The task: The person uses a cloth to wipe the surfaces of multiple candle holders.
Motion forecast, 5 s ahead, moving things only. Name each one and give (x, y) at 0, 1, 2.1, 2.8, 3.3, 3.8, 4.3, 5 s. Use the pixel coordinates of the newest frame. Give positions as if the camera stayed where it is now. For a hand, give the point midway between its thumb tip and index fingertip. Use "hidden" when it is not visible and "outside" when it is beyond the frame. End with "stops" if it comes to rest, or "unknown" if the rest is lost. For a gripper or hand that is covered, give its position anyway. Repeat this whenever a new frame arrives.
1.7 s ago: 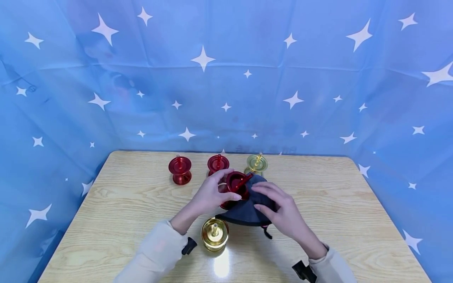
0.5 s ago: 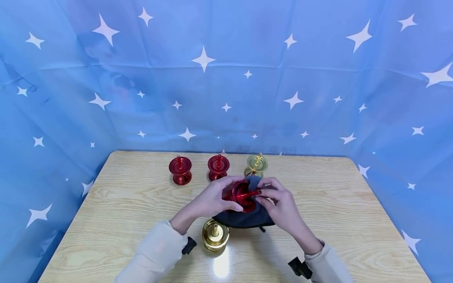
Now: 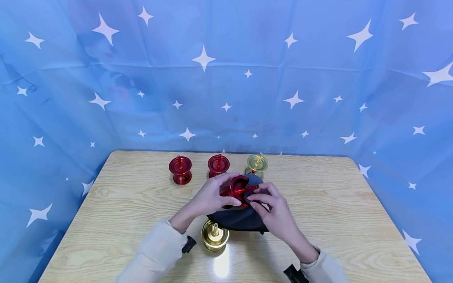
dark gray cloth with pink lining: (246, 214) (248, 212) (254, 208) (252, 214) (251, 215) (250, 216) (253, 213) (250, 211)
left hand: (247, 188) (246, 182) (244, 191) (242, 190) (244, 186) (241, 186) (244, 191) (234, 168)
right hand: (255, 202) (259, 189) (255, 188) (255, 192) (256, 187) (254, 192) (255, 192) (257, 187)

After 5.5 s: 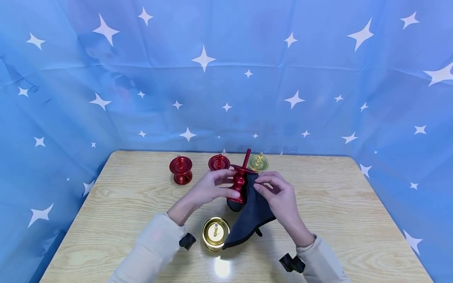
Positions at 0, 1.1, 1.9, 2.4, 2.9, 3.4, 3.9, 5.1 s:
red candle holder: (240, 182) (242, 181) (241, 181) (249, 181) (241, 179) (242, 183) stops

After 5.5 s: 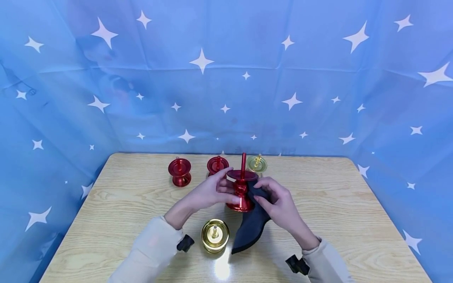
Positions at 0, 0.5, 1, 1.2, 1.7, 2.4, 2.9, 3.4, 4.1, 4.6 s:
red candle holder: (241, 189) (230, 185) (218, 196) stops
dark gray cloth with pink lining: (256, 215) (257, 208) (292, 196) (293, 197) (294, 200) (289, 211) (287, 213) (287, 213) (288, 212) (294, 194)
left hand: (241, 181) (230, 178) (219, 190) (219, 192) (213, 173) (253, 155) (259, 163) (255, 165) (256, 166) (258, 155)
right hand: (260, 193) (268, 189) (306, 179) (307, 181) (309, 185) (302, 198) (300, 201) (299, 202) (302, 198) (305, 177)

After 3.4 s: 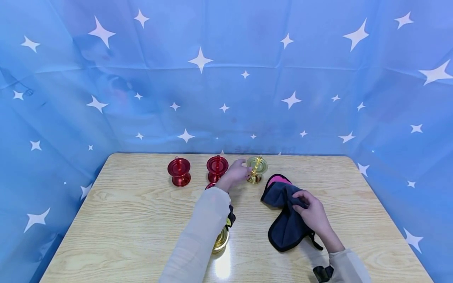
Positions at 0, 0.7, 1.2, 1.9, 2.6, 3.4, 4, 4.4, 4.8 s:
gold candle holder: (256, 169) (251, 173) (254, 161) (250, 165) (243, 170) (244, 178) (243, 179) (240, 176) (241, 181)
dark gray cloth with pink lining: (287, 212) (288, 211) (294, 193) (276, 179) (258, 190) (252, 197) (253, 197) (265, 191) (260, 195)
left hand: (255, 164) (255, 166) (258, 154) (251, 160) (245, 165) (248, 176) (246, 177) (239, 171) (245, 171)
right hand: (299, 202) (302, 197) (305, 177) (283, 157) (268, 172) (255, 180) (256, 179) (271, 174) (263, 175)

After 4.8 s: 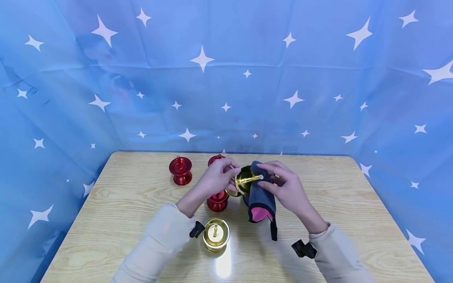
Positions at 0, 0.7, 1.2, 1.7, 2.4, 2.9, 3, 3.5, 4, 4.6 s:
gold candle holder: (242, 181) (241, 188) (242, 188) (245, 178) (246, 178) (247, 178) (247, 178) (246, 182) (246, 180) (244, 193)
dark gray cloth with pink lining: (261, 195) (256, 200) (262, 199) (270, 186) (256, 193) (257, 196) (258, 195) (261, 192) (256, 198) (261, 200)
left hand: (246, 171) (248, 177) (247, 178) (244, 173) (246, 175) (247, 175) (247, 175) (248, 175) (246, 173) (248, 183)
right hand: (264, 175) (254, 188) (262, 185) (284, 170) (265, 186) (269, 183) (268, 182) (266, 181) (261, 192) (266, 192)

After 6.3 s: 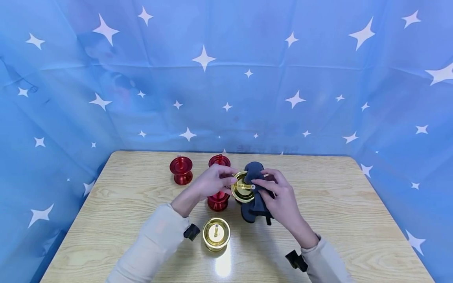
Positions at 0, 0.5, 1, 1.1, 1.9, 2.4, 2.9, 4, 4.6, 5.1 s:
gold candle holder: (242, 186) (239, 185) (241, 188) (241, 188) (244, 193) (240, 188) (238, 179) (245, 176) (249, 174) (251, 172)
dark gray cloth with pink lining: (258, 198) (254, 203) (257, 198) (257, 198) (258, 186) (255, 202) (260, 197) (259, 203) (260, 202) (262, 198)
left hand: (245, 178) (240, 175) (244, 176) (245, 175) (246, 179) (242, 175) (236, 168) (247, 174) (250, 181) (251, 178)
right hand: (262, 186) (260, 189) (260, 188) (261, 187) (261, 186) (263, 189) (274, 181) (270, 176) stops

